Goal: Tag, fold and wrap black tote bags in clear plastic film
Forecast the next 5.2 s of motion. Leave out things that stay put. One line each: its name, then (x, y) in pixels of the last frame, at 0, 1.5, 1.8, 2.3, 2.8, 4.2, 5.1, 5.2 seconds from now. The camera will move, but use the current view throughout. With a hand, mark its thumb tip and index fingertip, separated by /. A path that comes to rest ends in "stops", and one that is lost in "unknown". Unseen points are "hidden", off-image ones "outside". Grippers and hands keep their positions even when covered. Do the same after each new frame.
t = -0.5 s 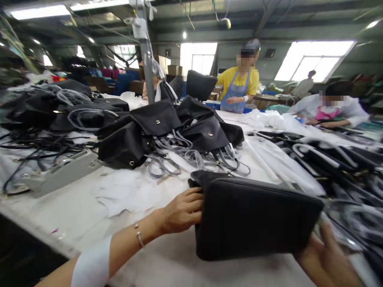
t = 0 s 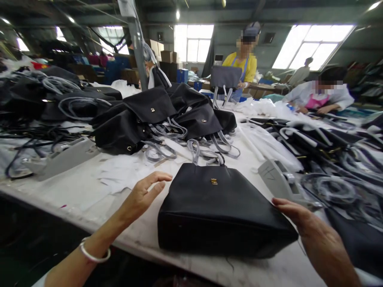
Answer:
black tote bag: (220, 209) (215, 228) (217, 224) (218, 222) (219, 229) (218, 230) (216, 223) (214, 221)
left hand: (166, 186)/(175, 183) (218, 172)/(219, 170) (218, 172)/(220, 168) (210, 179)/(220, 180) (208, 179)/(219, 177) (210, 181)/(219, 179) (179, 182)/(176, 178) (175, 190)/(174, 191)
right hand: (293, 208)/(278, 207) (253, 192)/(248, 198) (229, 182)/(225, 184) (218, 166)/(215, 175) (219, 195)/(215, 196) (222, 210)/(212, 207) (248, 209)/(244, 207) (258, 252)/(240, 225)

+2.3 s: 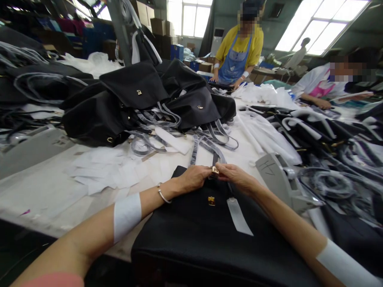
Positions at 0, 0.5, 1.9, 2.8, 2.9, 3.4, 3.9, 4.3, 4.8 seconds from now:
black tote bag: (212, 228) (214, 234) (212, 234) (211, 234) (209, 231) (214, 240) (217, 236) (217, 229) (216, 227)
plastic-covered hang tag: (239, 217) (239, 217) (239, 217) (239, 217) (239, 217) (238, 215) (222, 197) (215, 188) (221, 181)
left hand: (205, 175)/(216, 177) (202, 175)/(214, 173) (204, 177)/(215, 175) (169, 183)/(167, 175) (163, 193)/(164, 190) (204, 196)/(205, 197) (227, 187)/(217, 195) (229, 182)/(222, 188) (231, 178)/(223, 178)
right hand: (215, 164)/(211, 172) (215, 196)/(210, 196) (218, 212)/(206, 209) (250, 220)/(244, 215) (264, 282)/(240, 241) (229, 184)/(237, 192) (222, 171)/(226, 177) (232, 173)/(234, 179) (235, 171)/(235, 176)

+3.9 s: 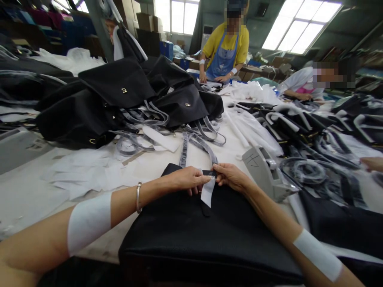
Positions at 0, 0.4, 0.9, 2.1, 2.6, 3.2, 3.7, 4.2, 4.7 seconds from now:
black tote bag: (203, 229) (203, 222) stops
plastic-covered hang tag: (208, 191) (201, 183) (206, 176) (204, 183) (206, 179) (208, 176) (208, 176) (209, 178) (212, 180)
left hand: (212, 181)/(204, 190) (215, 176)/(209, 183) (217, 172)/(210, 173) (211, 174)/(209, 174) (212, 168)/(209, 171) (216, 162)/(209, 168) (217, 166)/(208, 170) (216, 167)/(210, 173) (221, 169)/(212, 173)
right hand: (210, 167)/(213, 172) (217, 167)/(220, 173) (220, 165)/(221, 170) (215, 171)/(217, 178) (215, 169)/(215, 178) (216, 169)/(214, 173) (217, 170)/(214, 173) stops

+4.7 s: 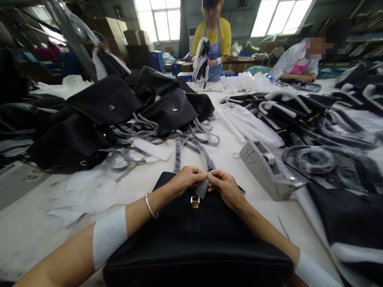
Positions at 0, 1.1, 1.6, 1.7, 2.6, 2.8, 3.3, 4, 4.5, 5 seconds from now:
plastic-covered hang tag: (202, 187) (199, 191) (200, 192) (200, 191) (200, 192) (202, 193) stops
piece of clear tape: hidden hidden hidden (286, 174) (305, 191) (282, 180) (206, 182) (206, 182) (205, 180) hidden
left hand: (211, 174)/(205, 179) (207, 181)/(206, 183) (209, 182)/(205, 183) (208, 183)/(204, 183) (207, 182)/(205, 183) (209, 185)/(206, 185) (207, 185)/(206, 187) (207, 185)/(207, 188) (208, 183)/(205, 186) (207, 186)/(204, 188)
right hand: (209, 176)/(209, 177) (211, 178)/(204, 176) (294, 172)/(292, 178) (289, 173)/(285, 178) (312, 197)/(318, 202) (283, 185)/(285, 189) (206, 181)/(215, 187) (202, 182)/(210, 184) (207, 173)/(204, 173) (211, 168)/(212, 171)

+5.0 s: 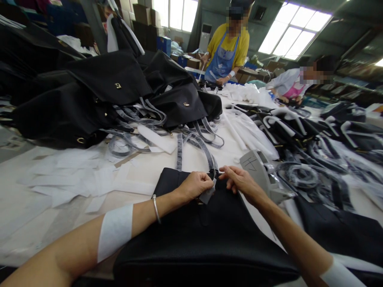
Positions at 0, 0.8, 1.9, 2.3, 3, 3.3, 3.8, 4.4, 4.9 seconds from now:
black tote bag: (202, 233) (203, 232) (203, 231) (203, 232) (198, 230) (194, 230) (196, 262) (192, 243) (189, 238)
plastic-covered hang tag: (208, 193) (208, 191) (213, 190) (211, 190) (202, 189) (200, 185) (199, 203) stops
left hand: (214, 184)/(211, 186) (212, 181)/(211, 182) (217, 187)/(207, 188) (213, 186)/(209, 189) (141, 209)/(157, 195) (145, 203)/(152, 182) (127, 264)/(141, 218) (162, 212)/(154, 208) (139, 227)/(137, 215)
right hand: (220, 168)/(218, 171) (217, 183)/(214, 183) (216, 173)/(213, 171) (217, 178)/(211, 172) (249, 231)/(239, 212) (239, 228)/(228, 214) (278, 273)/(258, 237) (217, 222)/(227, 227) (197, 248)/(183, 239)

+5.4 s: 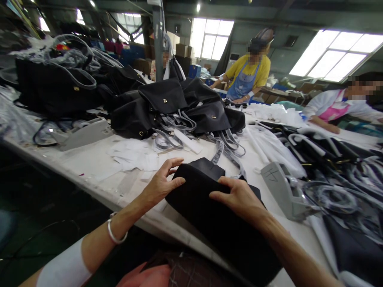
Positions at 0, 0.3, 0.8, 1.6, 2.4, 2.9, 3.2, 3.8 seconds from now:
black tote bag: (215, 211) (262, 140) (232, 196) (222, 208) (223, 206) (226, 209) (227, 206) (225, 210)
left hand: (184, 178)/(182, 163) (208, 192)/(203, 163) (201, 189)/(204, 175) (200, 178)/(192, 181) (196, 175)/(191, 171) (198, 178)/(195, 178) (196, 178)/(192, 179) (196, 184)/(189, 184)
right hand: (213, 194)/(217, 196) (282, 155)/(282, 148) unknown

